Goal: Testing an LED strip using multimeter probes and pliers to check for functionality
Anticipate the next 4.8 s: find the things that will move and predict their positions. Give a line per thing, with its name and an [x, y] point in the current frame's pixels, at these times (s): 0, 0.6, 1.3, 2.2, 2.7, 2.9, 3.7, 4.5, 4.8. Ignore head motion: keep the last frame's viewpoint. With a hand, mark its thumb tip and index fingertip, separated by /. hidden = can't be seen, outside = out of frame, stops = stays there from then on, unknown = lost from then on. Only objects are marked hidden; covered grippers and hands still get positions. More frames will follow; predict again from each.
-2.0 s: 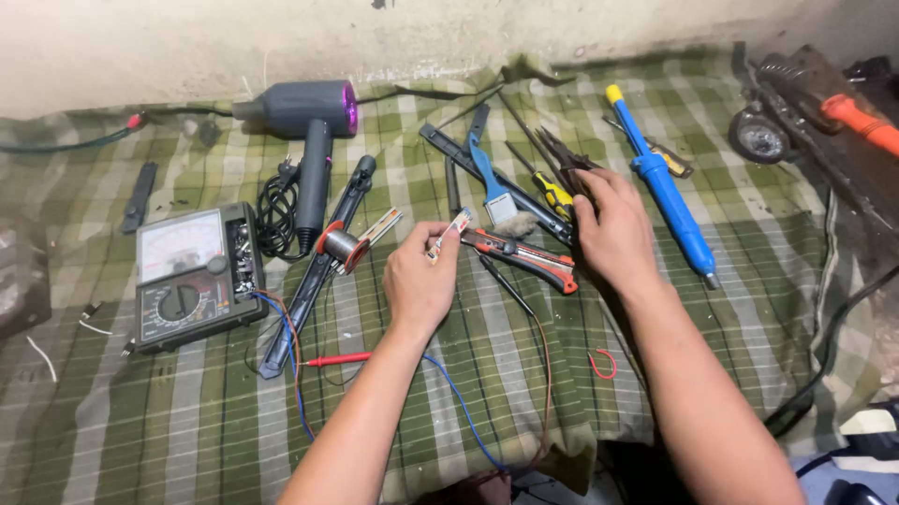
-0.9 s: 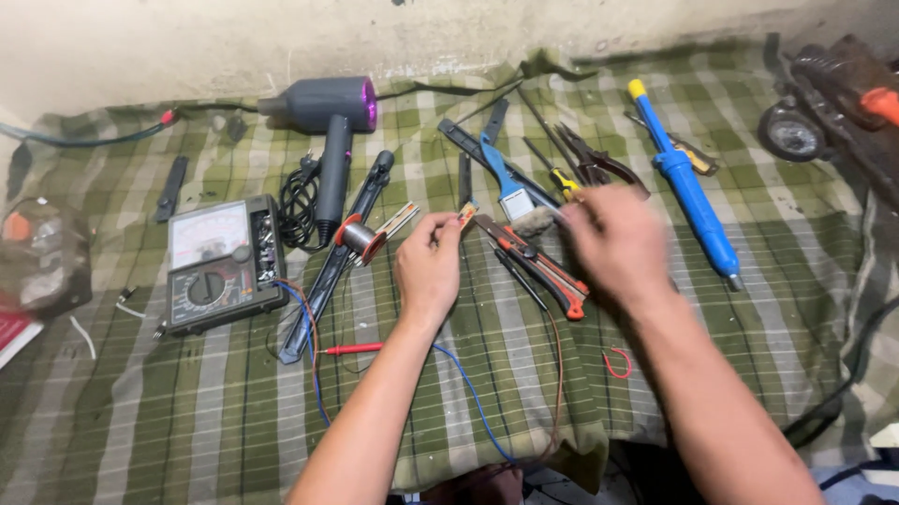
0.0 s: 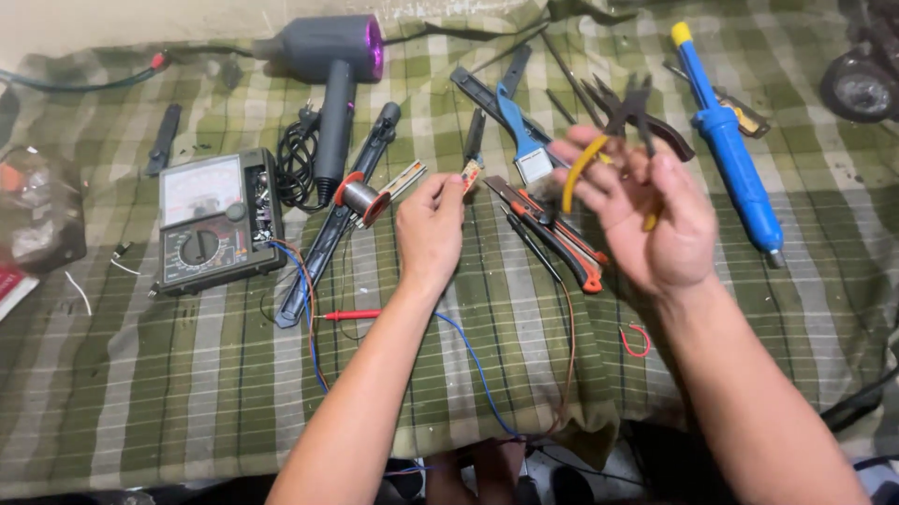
yellow-handled cutting pliers: [618, 147] [518, 231] [519, 224] [519, 227] [521, 218] [520, 223] [530, 215] [521, 223] [523, 223]
left hand: [455, 179]/[468, 193] [458, 183]/[471, 183] [471, 190]/[482, 180] [469, 192]/[480, 184] [474, 198]/[487, 188] [475, 197]/[488, 185] [473, 195]/[488, 187] [471, 182]/[478, 205] [469, 185]/[478, 202]
right hand: [657, 154]/[607, 131] [526, 215]/[516, 237] [530, 211]/[515, 230] [526, 214]/[513, 234] [521, 222]/[513, 233] [523, 216]/[517, 241] [542, 198]/[529, 216] [527, 216]/[526, 228] [529, 215]/[530, 229]

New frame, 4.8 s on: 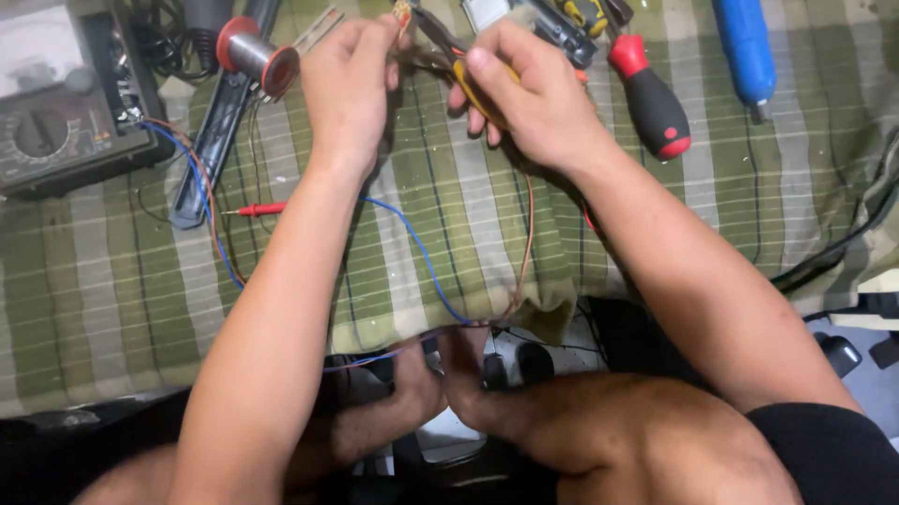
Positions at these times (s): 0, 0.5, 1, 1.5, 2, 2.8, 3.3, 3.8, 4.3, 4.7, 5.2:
small narrow circuit board with LEDs: [399, 20] [401, 15] [404, 12] [404, 10] [410, 10] [418, 23] [409, 18] [396, 14] [392, 8] outside [413, 34]
yellow-handled cutting pliers: [464, 67] [463, 67] [466, 68] [464, 73] [468, 78] [470, 78] outside [501, 55] [467, 87] [475, 73] [465, 93]
left hand: [392, 18]/[406, 45] [385, 14]/[402, 41] [388, 18]/[409, 23] [392, 18]/[408, 26] [402, 26]/[415, 12] [402, 37]/[425, 23] [397, 31]/[421, 32] [391, 34]/[395, 27] [386, 25]/[393, 21] [372, 2]/[406, 21] [394, 26]/[424, 55]
right hand: [468, 51]/[472, 75] [463, 62]/[473, 75] [467, 55]/[472, 73] [465, 61]/[467, 82] [472, 56]/[459, 78] [472, 55]/[466, 81] outside [507, 27]/[501, 43] [471, 70]/[461, 98] [480, 57]/[468, 84] [466, 64]/[456, 101]

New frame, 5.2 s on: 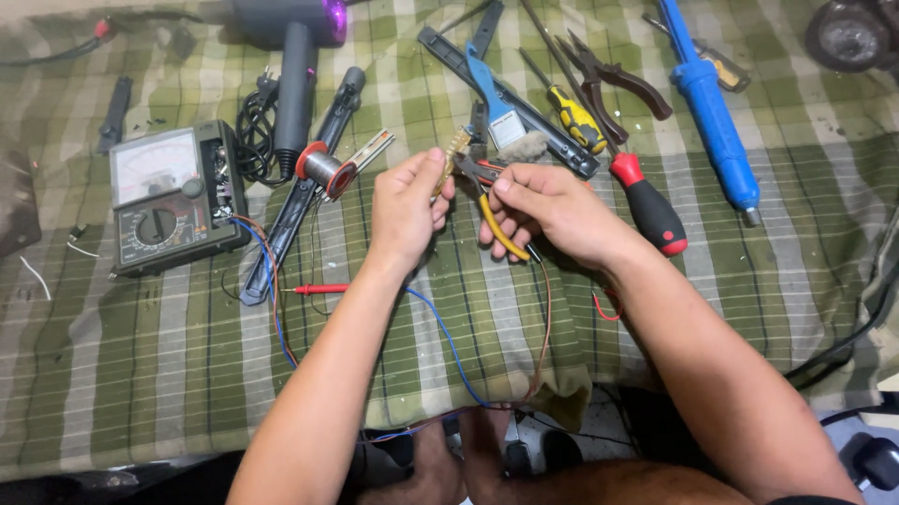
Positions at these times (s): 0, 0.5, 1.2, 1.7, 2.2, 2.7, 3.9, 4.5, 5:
small narrow circuit board with LEDs: [451, 157] [457, 153] [459, 154] [452, 155] [440, 155] [436, 165] [445, 171] [431, 166] [436, 172]
yellow-handled cutting pliers: [492, 205] [492, 204] [494, 205] [510, 179] [605, 119] [612, 112] [618, 129] stops
left hand: [436, 152]/[459, 172] [440, 151]/[458, 185] [441, 153]/[453, 191] [438, 154]/[458, 170] [426, 155]/[438, 141] [427, 163]/[431, 159] [441, 174]/[447, 175] [431, 161]/[437, 172] [438, 166]/[443, 177]
right hand: [493, 184]/[484, 209] [495, 183]/[486, 211] [487, 186]/[490, 216] [517, 157]/[503, 177] [588, 127]/[604, 109] [595, 134]/[620, 100] [550, 148]/[556, 126] [561, 434]/[560, 430] [603, 310]/[611, 292]

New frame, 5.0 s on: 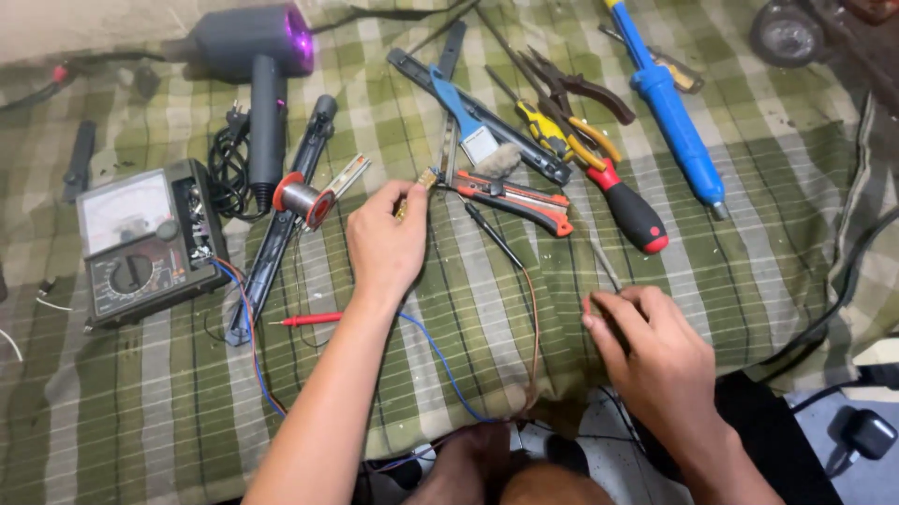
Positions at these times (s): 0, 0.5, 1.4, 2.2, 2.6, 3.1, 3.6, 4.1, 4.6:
small narrow circuit board with LEDs: [416, 194] [425, 194] [436, 227] [436, 225] [426, 256] [426, 256] [426, 256] [426, 256] [441, 244]
red multimeter probe with blue lead: [312, 320] [312, 320] [312, 320] [312, 320] [312, 320] [346, 323] [318, 311] [382, 269] [432, 291]
black multimeter probe with brown lead: [494, 236] [494, 236] [494, 236] [494, 236] [494, 236] [488, 237] [517, 217] [506, 219] [508, 233]
short curled red wire: [606, 298] [616, 290] [637, 180] stops
slim white strip with dark back: [449, 147] [449, 147] [449, 154] [407, 173] stops
left hand: [417, 187]/[423, 197] [412, 192]/[425, 196] [444, 245]/[427, 224] [447, 227]/[429, 240] [402, 201]/[392, 225] [303, 339]/[317, 316] [297, 316]/[304, 293] [400, 257]/[405, 239] [442, 275]/[444, 252]
right hand: [591, 315]/[597, 296] [628, 284]/[622, 265] [532, 303]/[516, 285] [513, 268]/[496, 255] [498, 295]/[492, 274] [502, 268]/[493, 243] [529, 245]/[532, 224] [468, 219]/[478, 218] [475, 230]/[474, 232]

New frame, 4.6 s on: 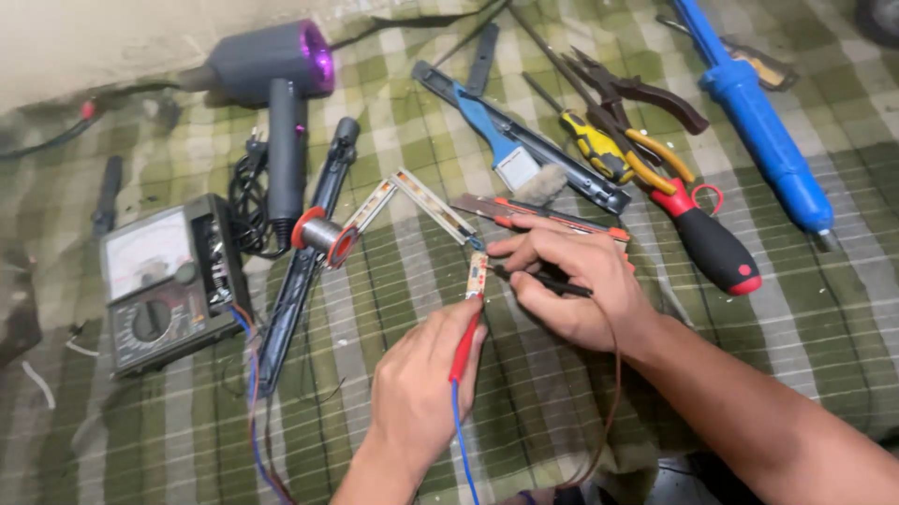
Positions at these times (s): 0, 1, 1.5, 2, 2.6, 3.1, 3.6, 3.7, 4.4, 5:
small narrow circuit board with LEDs: [475, 285] [477, 313] stops
red multimeter probe with blue lead: [466, 341] [440, 306] [439, 299] [439, 300] [433, 303] [431, 301] [429, 301] [429, 301] [425, 310] [419, 308]
black multimeter probe with brown lead: [556, 283] [543, 278] [544, 280] [543, 280] [543, 281] [541, 280] [542, 279] [542, 280] [535, 293] [543, 281]
left hand: [478, 329]/[479, 302] [463, 305]/[465, 280] [459, 301]/[464, 280] [456, 300]/[463, 282] [454, 304]/[461, 288] [456, 301]/[457, 281] [455, 301]/[458, 281] [455, 301]/[458, 281] [458, 304]/[459, 284] [451, 304]/[455, 285]
right hand: [515, 274]/[513, 277] [506, 288]/[503, 283] [506, 287]/[503, 285] [507, 286]/[504, 283] [505, 287]/[505, 286] [518, 286]/[524, 287] [519, 285]/[521, 287] [517, 286]/[521, 288] [508, 301]/[520, 293] [528, 275]/[548, 281]

